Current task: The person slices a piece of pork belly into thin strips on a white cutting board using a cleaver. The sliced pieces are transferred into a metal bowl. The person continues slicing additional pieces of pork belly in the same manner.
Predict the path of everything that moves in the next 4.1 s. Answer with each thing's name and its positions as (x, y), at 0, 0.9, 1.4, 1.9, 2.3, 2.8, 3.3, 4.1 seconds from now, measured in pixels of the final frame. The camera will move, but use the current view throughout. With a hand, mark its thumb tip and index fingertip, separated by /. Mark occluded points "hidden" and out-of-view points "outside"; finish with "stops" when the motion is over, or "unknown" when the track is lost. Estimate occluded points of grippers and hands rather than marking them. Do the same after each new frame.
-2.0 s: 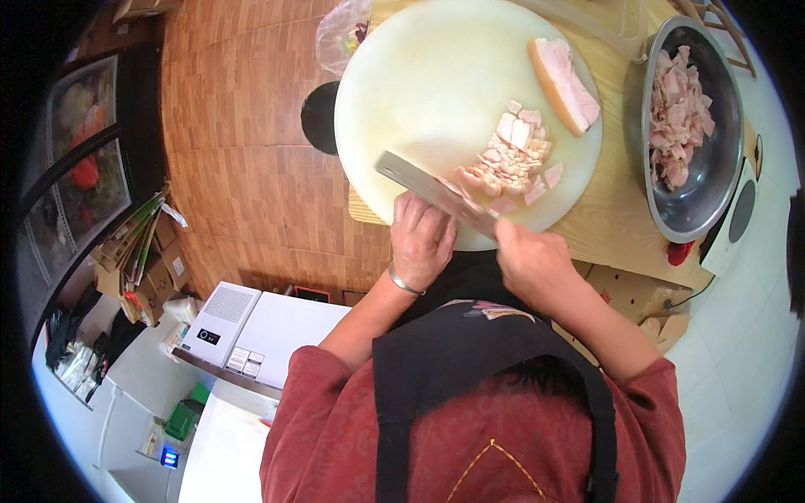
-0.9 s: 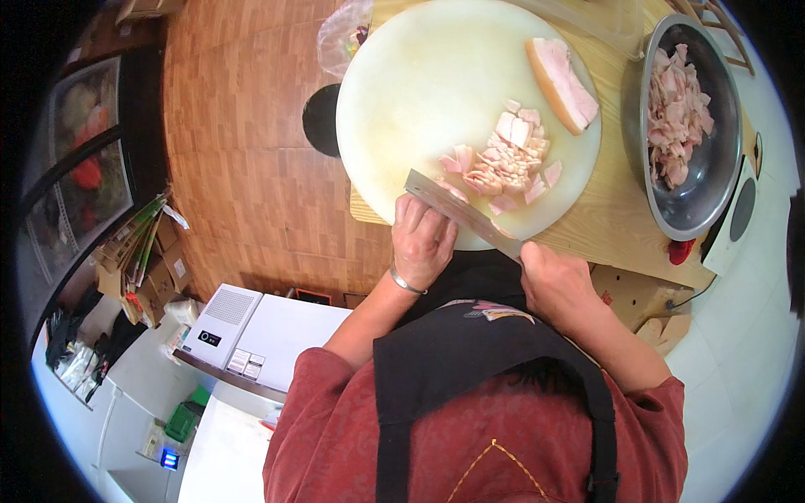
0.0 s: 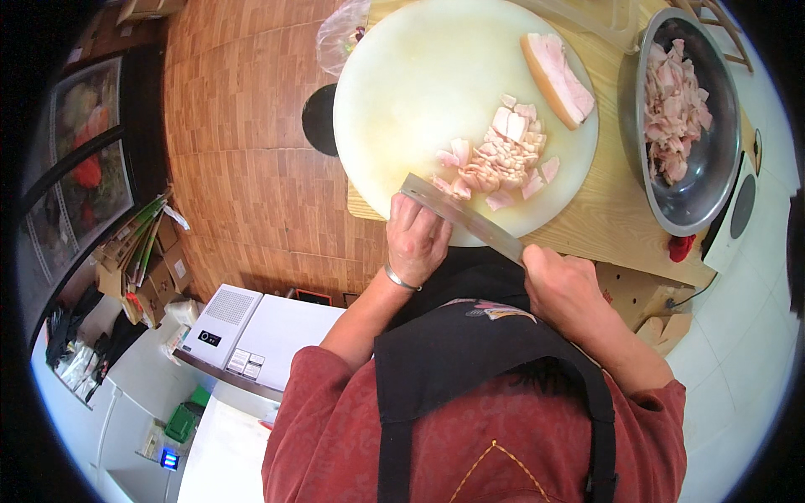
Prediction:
steel cleaver: (460, 216) (454, 175) (464, 217) (453, 206) (450, 178) (463, 213) (445, 200) (471, 202)
right hand: (532, 273)/(533, 266) (516, 228)/(518, 220) (534, 276)/(537, 269) (519, 262)/(522, 254) (510, 231)/(513, 222) (537, 273)/(538, 264) (515, 253)/(515, 244) (537, 262)/(541, 252)

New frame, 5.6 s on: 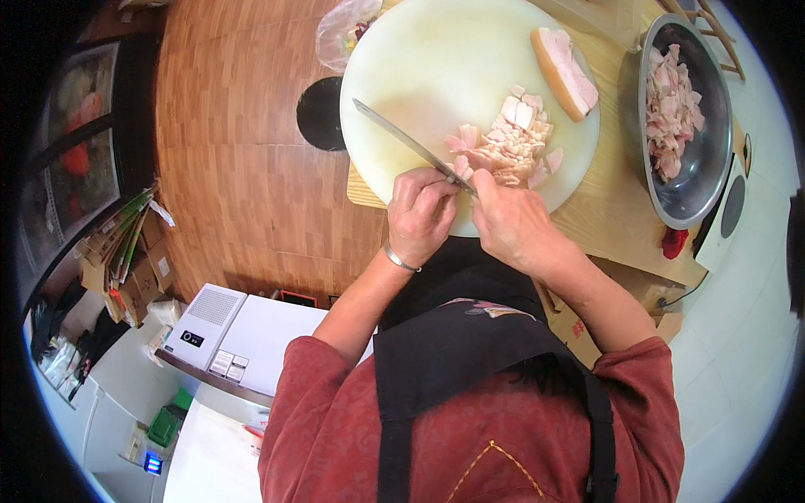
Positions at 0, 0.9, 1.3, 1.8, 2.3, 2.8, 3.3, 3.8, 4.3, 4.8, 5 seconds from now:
steel cleaver: (414, 146) (461, 157) (451, 187) (428, 171) (434, 182) (398, 162) (435, 171) (428, 170) (386, 134) (386, 133) (354, 108)
small piece of pork belly: (448, 181) (438, 176) (437, 178) (432, 183) (435, 177) (409, 169) (428, 174) (424, 172) (412, 158) (412, 163) (416, 165)
left hand: (450, 195)/(451, 186) (434, 198)/(439, 184) (430, 194)/(431, 186) (439, 206)/(440, 200) (435, 199)/(436, 186) (427, 201)/(427, 194) (413, 189)/(425, 175) (418, 184)/(421, 175) (403, 173)/(408, 164) (398, 170)/(405, 161) (404, 177)/(410, 170)
right hand: (479, 207)/(484, 195) (517, 216)/(523, 206) (522, 228)/(525, 219) (504, 209)/(505, 200) (505, 220)/(508, 212) (473, 203)/(477, 195) (498, 222)/(504, 218) (493, 221)/(500, 215) (451, 186)/(457, 174) (445, 190)/(453, 176) (417, 164)/(427, 149)

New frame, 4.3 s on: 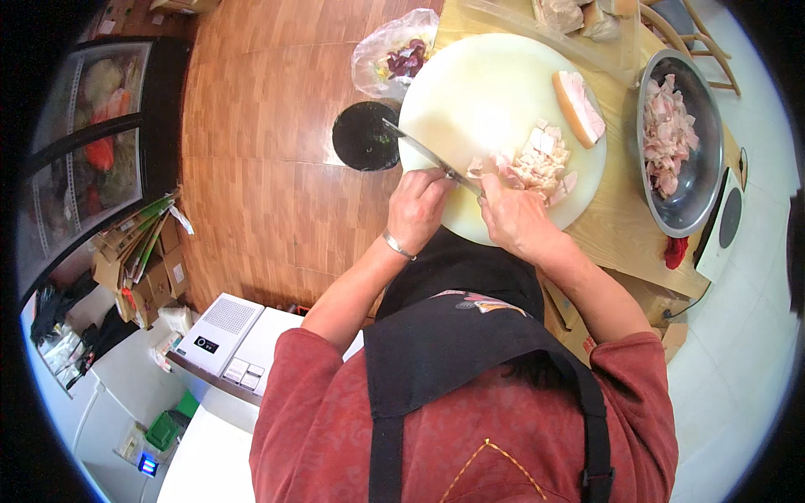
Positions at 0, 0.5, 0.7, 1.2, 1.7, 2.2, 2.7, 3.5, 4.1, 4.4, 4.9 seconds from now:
steel cleaver: (430, 156) (429, 155) (403, 131) (458, 180) (469, 176) (463, 171) (448, 147) (431, 109) (444, 111) (440, 117) (431, 111)
small piece of pork belly: (453, 177) (453, 182) (456, 183) (463, 187) (472, 187) (470, 190) (456, 177) hidden hidden hidden hidden
left hand: (443, 191)/(449, 183) (439, 188)/(446, 180) (443, 195)/(449, 188) (449, 197)/(455, 190) (454, 195)/(462, 186) (457, 194)/(464, 187) (431, 188)/(441, 180) (432, 143)/(435, 136) (435, 146)/(437, 141) stops
right hand: (485, 203)/(490, 193) (478, 206)/(486, 195) (456, 184)/(465, 171) (513, 220)/(519, 210) (523, 221)/(528, 212) (514, 215)/(516, 196) (487, 199)/(496, 189) (466, 164)/(475, 152) (481, 164)/(490, 152) (486, 167)/(491, 154) (479, 161)/(486, 147)

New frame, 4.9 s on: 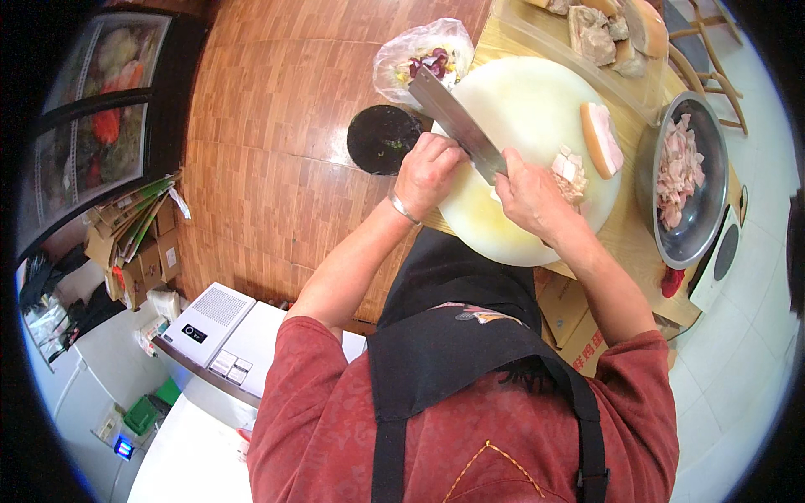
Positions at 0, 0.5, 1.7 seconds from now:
steel cleaver: (458, 123) (470, 91) (541, 125)
pile of pork slices: (567, 176) (567, 176) (556, 212)
left hand: (457, 160)/(463, 157) (415, 168)/(420, 161) (500, 191)/(506, 178)
right hand: (500, 178)/(507, 165) (502, 167)/(512, 151) (554, 191)/(557, 167)

